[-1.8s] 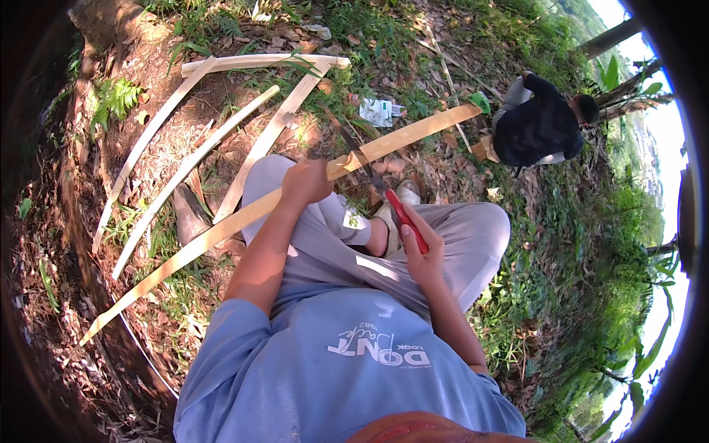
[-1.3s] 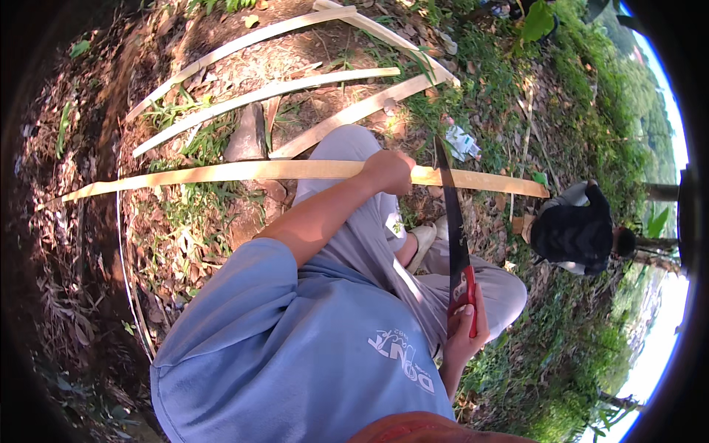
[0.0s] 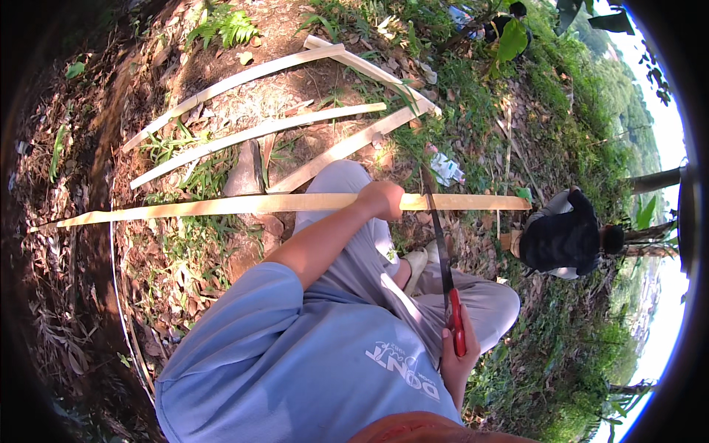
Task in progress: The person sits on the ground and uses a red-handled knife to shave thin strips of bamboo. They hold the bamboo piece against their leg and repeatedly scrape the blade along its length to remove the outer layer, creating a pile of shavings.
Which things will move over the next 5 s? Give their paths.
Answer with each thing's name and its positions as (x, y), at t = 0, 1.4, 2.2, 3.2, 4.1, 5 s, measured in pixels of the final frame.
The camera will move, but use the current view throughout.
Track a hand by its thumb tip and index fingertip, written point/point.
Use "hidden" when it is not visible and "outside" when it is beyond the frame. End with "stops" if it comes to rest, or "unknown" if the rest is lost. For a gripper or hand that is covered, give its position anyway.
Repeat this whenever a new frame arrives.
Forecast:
red-handled saw knife: (445, 268) (444, 266) (440, 233) (434, 204) (432, 191) (435, 200)
long tapered bamboo strip: (297, 203) (322, 202) (321, 203) (323, 201) (320, 202) (316, 199)
right hand: (447, 331)/(464, 307) (461, 332)/(465, 309) (445, 275)/(456, 258) (438, 244)/(447, 227) (436, 228)/(444, 211) (437, 240)/(447, 222)

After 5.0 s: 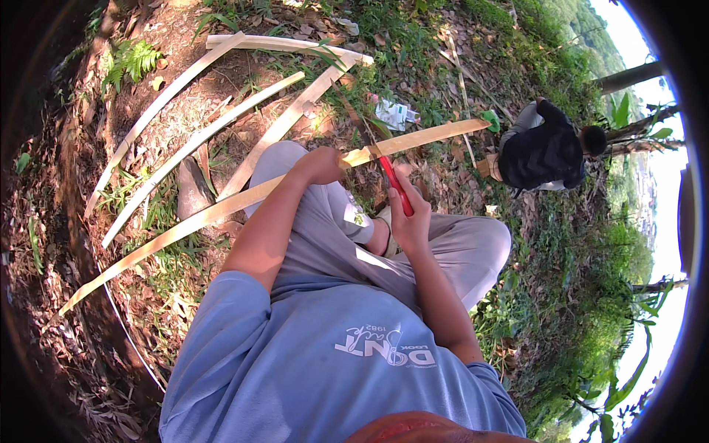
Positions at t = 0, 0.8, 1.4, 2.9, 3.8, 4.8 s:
red-handled saw knife: (377, 151) (375, 141) (416, 222) (392, 177) (398, 189) (418, 232)
right hand: (393, 192)/(398, 169) (390, 178)/(394, 157) (441, 277)/(445, 253) (415, 224)/(420, 201) (422, 235)/(427, 213) (442, 284)/(447, 260)

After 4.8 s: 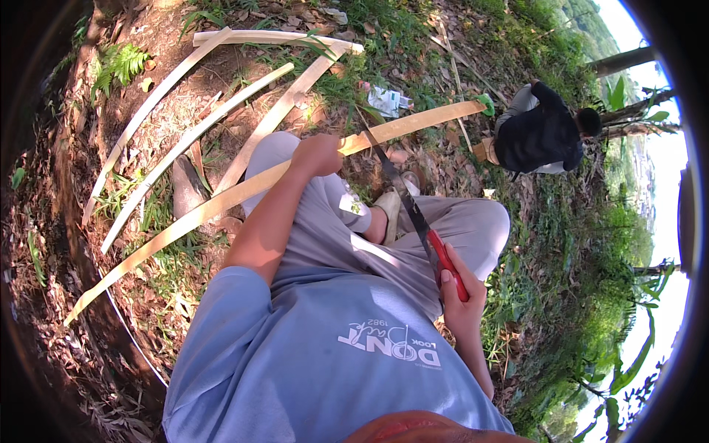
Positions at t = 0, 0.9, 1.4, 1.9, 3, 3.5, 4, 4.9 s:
red-handled saw knife: (417, 217) (415, 206) (362, 121) (403, 187) (371, 128) (419, 202) (358, 111) (375, 138)
long tapered bamboo strip: (261, 182) (259, 181) (257, 182) (254, 187) (227, 196) (238, 192) (230, 192) (232, 192)
right hand: (443, 268)/(447, 244) (441, 259)/(444, 234) (378, 159)/(383, 140) (433, 238)/(435, 214) (390, 158)/(392, 144) (448, 249)/(449, 229) (375, 138)/(378, 122) (403, 168)/(404, 149)

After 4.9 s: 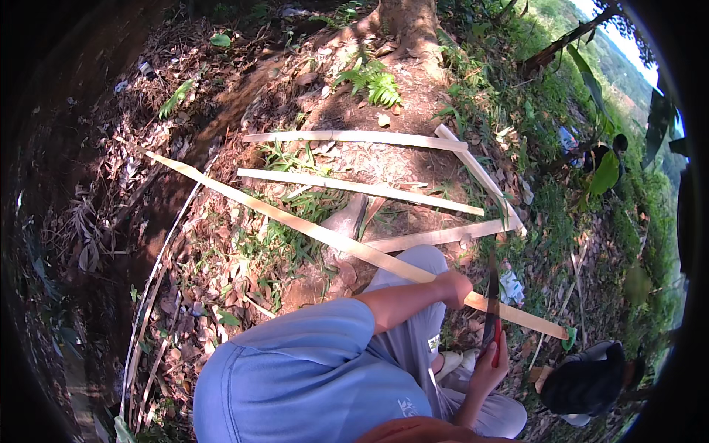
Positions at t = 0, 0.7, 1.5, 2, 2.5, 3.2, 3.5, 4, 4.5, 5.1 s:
red-handled saw knife: (493, 310) (485, 361) (493, 319) (483, 372) (489, 354) (492, 349) (494, 355) (501, 357) (508, 277) (496, 281)
long tapered bamboo strip: (371, 255) (367, 252) (394, 261) (388, 255) (400, 254) (401, 253) (400, 258) stops
left hand: (455, 300)/(455, 298) (459, 303)/(458, 300) (455, 298)/(451, 294) (455, 291)/(452, 283) (463, 289)/(461, 271) (461, 289)/(458, 274) (461, 289)/(454, 278) stops
right hand: (493, 344)/(503, 332) (474, 416)/(494, 401) (481, 358)/(494, 347) (467, 423)/(483, 412) (473, 400)/(489, 387) (484, 391)/(495, 381) (488, 395)/(499, 384) (495, 403)/(508, 390) (505, 310)/(512, 301) (491, 314)/(500, 306)

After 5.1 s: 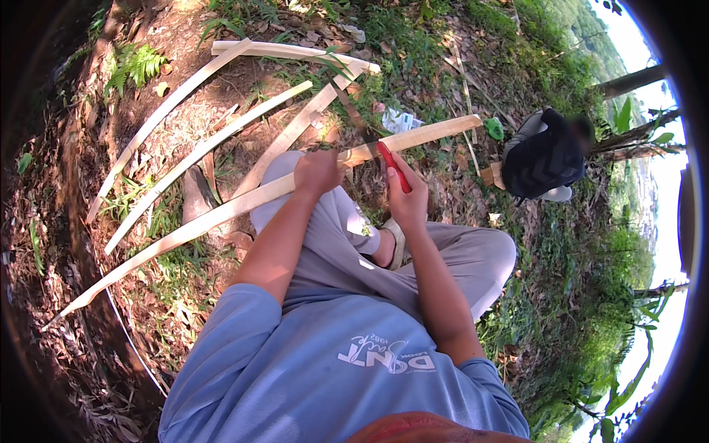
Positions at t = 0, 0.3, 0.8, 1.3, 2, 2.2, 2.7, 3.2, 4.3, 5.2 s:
red-handled saw knife: (370, 136) (370, 140) (387, 169) (402, 202) (409, 207) (411, 207) (408, 199) (407, 194) (371, 122) (365, 130)
right hand: (391, 171)/(394, 156) (392, 173)/(396, 157) (412, 204)/(414, 188) (426, 247)/(430, 227) (437, 253)/(441, 233) (439, 250)/(443, 230) (440, 240)/(441, 219) (436, 230)/(438, 210) (390, 156)/(394, 142) (385, 160)/(386, 146)

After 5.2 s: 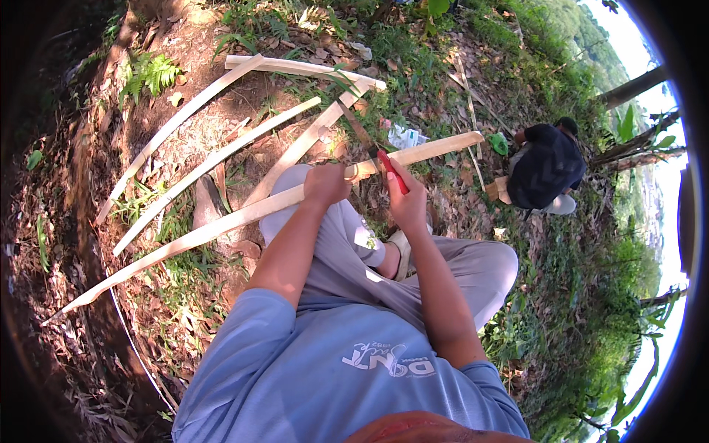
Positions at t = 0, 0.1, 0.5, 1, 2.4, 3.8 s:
red-handled saw knife: (371, 145) (370, 148) (390, 179) (425, 230) (398, 199) (374, 150)
right hand: (390, 174)/(392, 160) (390, 175)/(391, 161) (414, 208)/(416, 193) (449, 273)/(452, 254) (416, 231)/(418, 212) (396, 178)/(398, 165)

